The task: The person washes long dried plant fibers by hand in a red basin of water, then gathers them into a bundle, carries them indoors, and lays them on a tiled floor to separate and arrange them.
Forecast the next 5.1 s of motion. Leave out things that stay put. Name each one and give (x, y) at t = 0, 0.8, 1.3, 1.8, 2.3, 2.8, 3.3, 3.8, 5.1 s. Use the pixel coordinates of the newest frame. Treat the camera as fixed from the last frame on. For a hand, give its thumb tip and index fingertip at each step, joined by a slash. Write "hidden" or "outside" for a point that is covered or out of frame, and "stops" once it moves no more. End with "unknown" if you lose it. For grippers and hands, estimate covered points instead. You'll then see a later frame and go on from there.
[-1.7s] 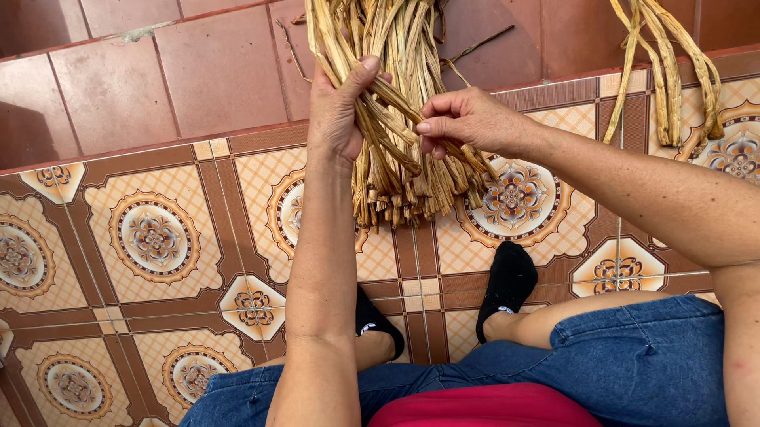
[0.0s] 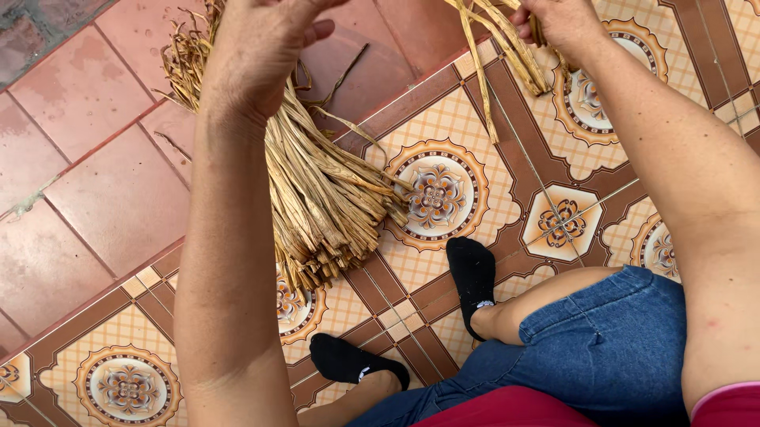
small bunch of dried fibers: hidden (583, 19) (579, 36) (583, 38) stops
small bunch of dried fibers: hidden hidden hidden hidden (252, 166) (241, 163) (261, 165) (259, 174) (451, 56)
left hand: outside (316, 142)/(317, 126) (263, 148)/(261, 131) (246, 186)/(230, 195) (259, 190)/(253, 192) (248, 162)/(233, 146) (246, 159)/(240, 139) (225, 166)/(220, 146) (317, 49)/(309, 34)
right hand: (520, 0)/(519, 18) (571, 33)/(576, 27) (575, 42)/(606, 28) (492, 36)/(504, 28) (347, 164)/(340, 157) (288, 200)/(289, 191) (318, 186)/(320, 191) (340, 200)/(335, 205) (444, 72)/(440, 71)

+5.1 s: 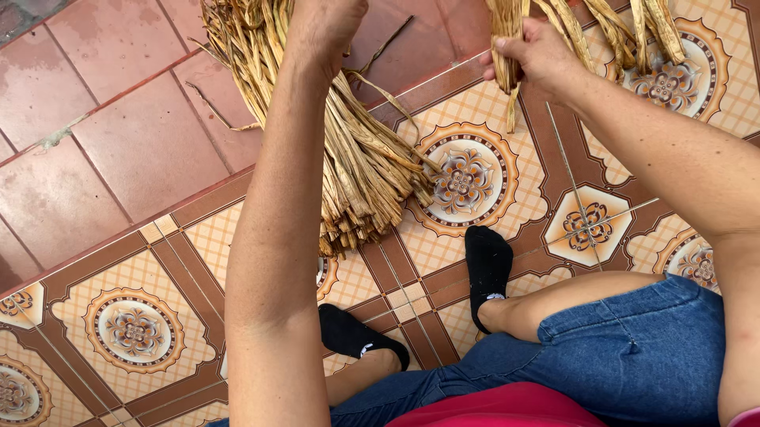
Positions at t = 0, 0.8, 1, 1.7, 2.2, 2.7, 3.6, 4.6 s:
large bundle of dried fibers: (327, 119) (327, 119) (327, 119) (327, 119) (327, 119) (327, 119) (304, 121) (167, 216)
small bunch of dried fibers: (507, 24) (519, 50) (519, 55) (496, 38) (517, 54) (523, 48) (499, 88) (499, 88)
left hand: outside (299, 100)/(298, 84) (275, 104)/(273, 90) (278, 156)/(265, 155) (290, 153)/(287, 157) (271, 167)/(240, 155) (288, 104)/(305, 123) (131, 211)/(136, 214)
right hand: (497, 42)/(491, 42) (527, 92)/(535, 97) (538, 89)/(554, 105) (498, 100)/(514, 100) (551, 77)/(574, 58) (490, 47)/(508, 18) (314, 121)/(331, 104) (226, 231)/(233, 195)

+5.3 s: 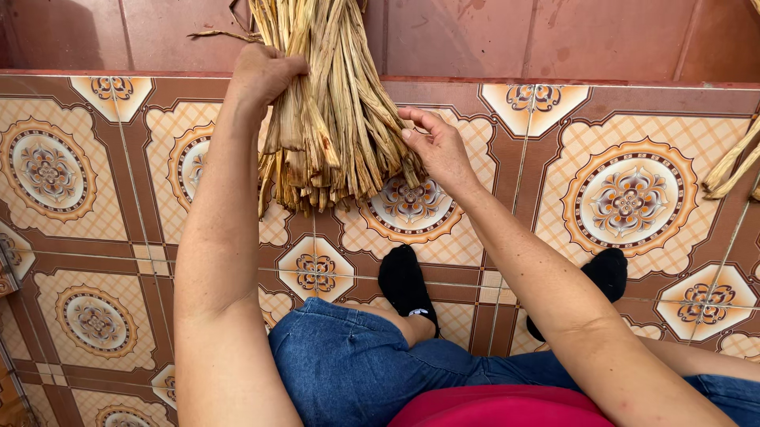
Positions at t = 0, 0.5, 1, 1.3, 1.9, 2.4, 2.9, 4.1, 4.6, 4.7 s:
small bunch of dried fibers: (294, 59) (363, 65) (377, 52) (397, 41) outside (662, 79) (708, 115) (722, 65) (727, 61) (727, 61)
left hand: (302, 66)/(290, 67) (365, 44)/(359, 38) (393, 53)/(374, 33) (419, 68)/(407, 48) unknown
right hand: (405, 130)/(399, 111) (457, 101)/(422, 96) (429, 126)/(414, 111) (428, 121)/(413, 116) (469, 136)/(465, 134) (640, 133)/(640, 131) (682, 157)/(678, 161) (699, 161)/(734, 159) (630, 110)/(639, 97) (593, 106)/(597, 94)

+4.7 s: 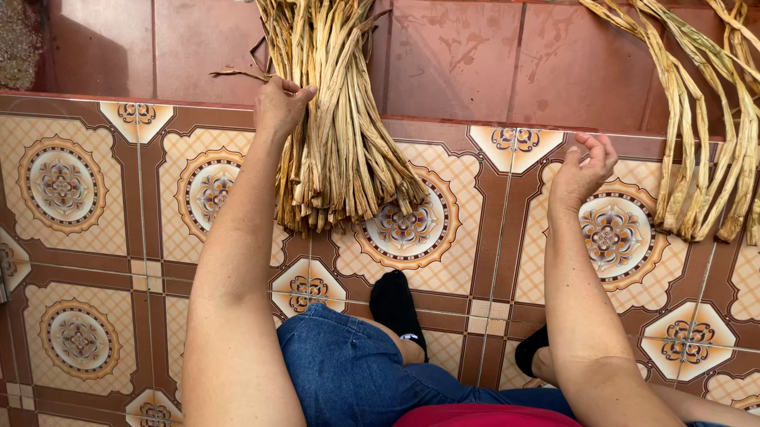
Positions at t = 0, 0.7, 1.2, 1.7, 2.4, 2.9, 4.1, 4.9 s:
small bunch of dried fibers: hidden (313, 66) (364, 57) (391, 61) (413, 53) (382, 77) (663, 130) (653, 137)
left hand: (314, 91)/(292, 91) (304, 94)/(296, 90) (377, 61)/(373, 65) (414, 89)/(390, 76) (432, 83)/(409, 61) (396, 62)/(387, 60) (422, 54)/(428, 46) (291, 53)/(290, 45)
right hand: (576, 148)/(579, 137) (520, 149)/(519, 140) (440, 140)/(425, 126) (440, 143)/(411, 143) (446, 145)/(415, 141) (409, 164)/(404, 162) (619, 203)/(618, 203) (662, 190)/(672, 183)

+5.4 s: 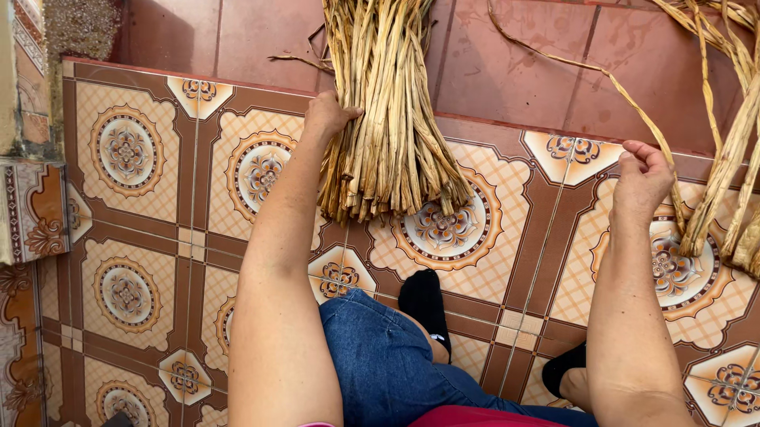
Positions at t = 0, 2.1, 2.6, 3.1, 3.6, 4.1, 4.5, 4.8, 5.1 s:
small bunch of dried fibers: hidden (678, 92) (745, 130) (688, 140) (689, 158) (682, 148) stops
right hand: (626, 155)/(628, 146) (594, 156)/(594, 146) (676, 168)/(681, 162) (639, 186)/(643, 185) (672, 198)/(685, 200) (678, 169)/(683, 164) (611, 153)/(613, 147) (597, 155)/(598, 147) (578, 141)/(576, 134)

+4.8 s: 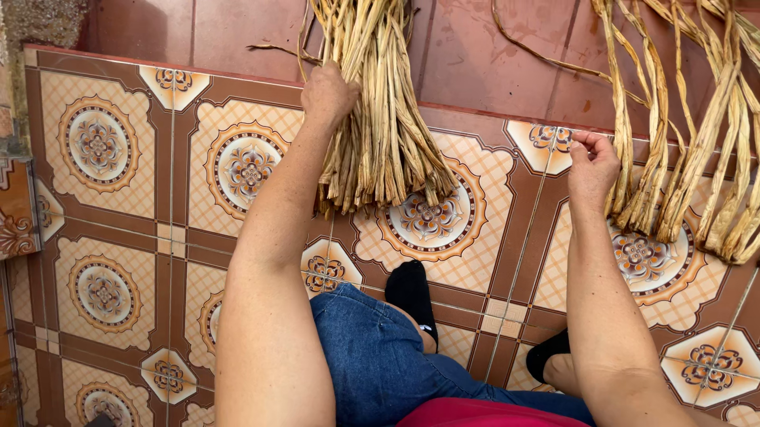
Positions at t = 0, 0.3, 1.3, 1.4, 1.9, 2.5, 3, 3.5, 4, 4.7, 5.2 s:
small bunch of dried fibers: (347, 65) (348, 68) (554, 63) (575, 89) (568, 125) (582, 134) (581, 123) stops
small bunch of dried fibers: hidden hidden hidden hidden hidden hidden hidden (346, 81) (339, 64) (411, 86) (516, 88)
left hand: (352, 84)/(331, 75) (367, 54)/(365, 59) outside (544, 34)/(539, 9) (459, 61)/(460, 46) (440, 59)/(441, 47) (367, 56)/(355, 57) (381, 107)/(349, 86) (350, 60)/(347, 54) (422, 46)/(415, 43) unknown
right hand: (575, 146)/(575, 138) (556, 131)/(554, 124) (528, 155)/(528, 138) (551, 158)/(552, 148) (553, 186)/(558, 185) (583, 196)/(595, 196) (585, 160)/(589, 154) (503, 161)/(503, 156) (484, 155)/(482, 148) (427, 178)/(426, 155) (499, 150)/(505, 133)

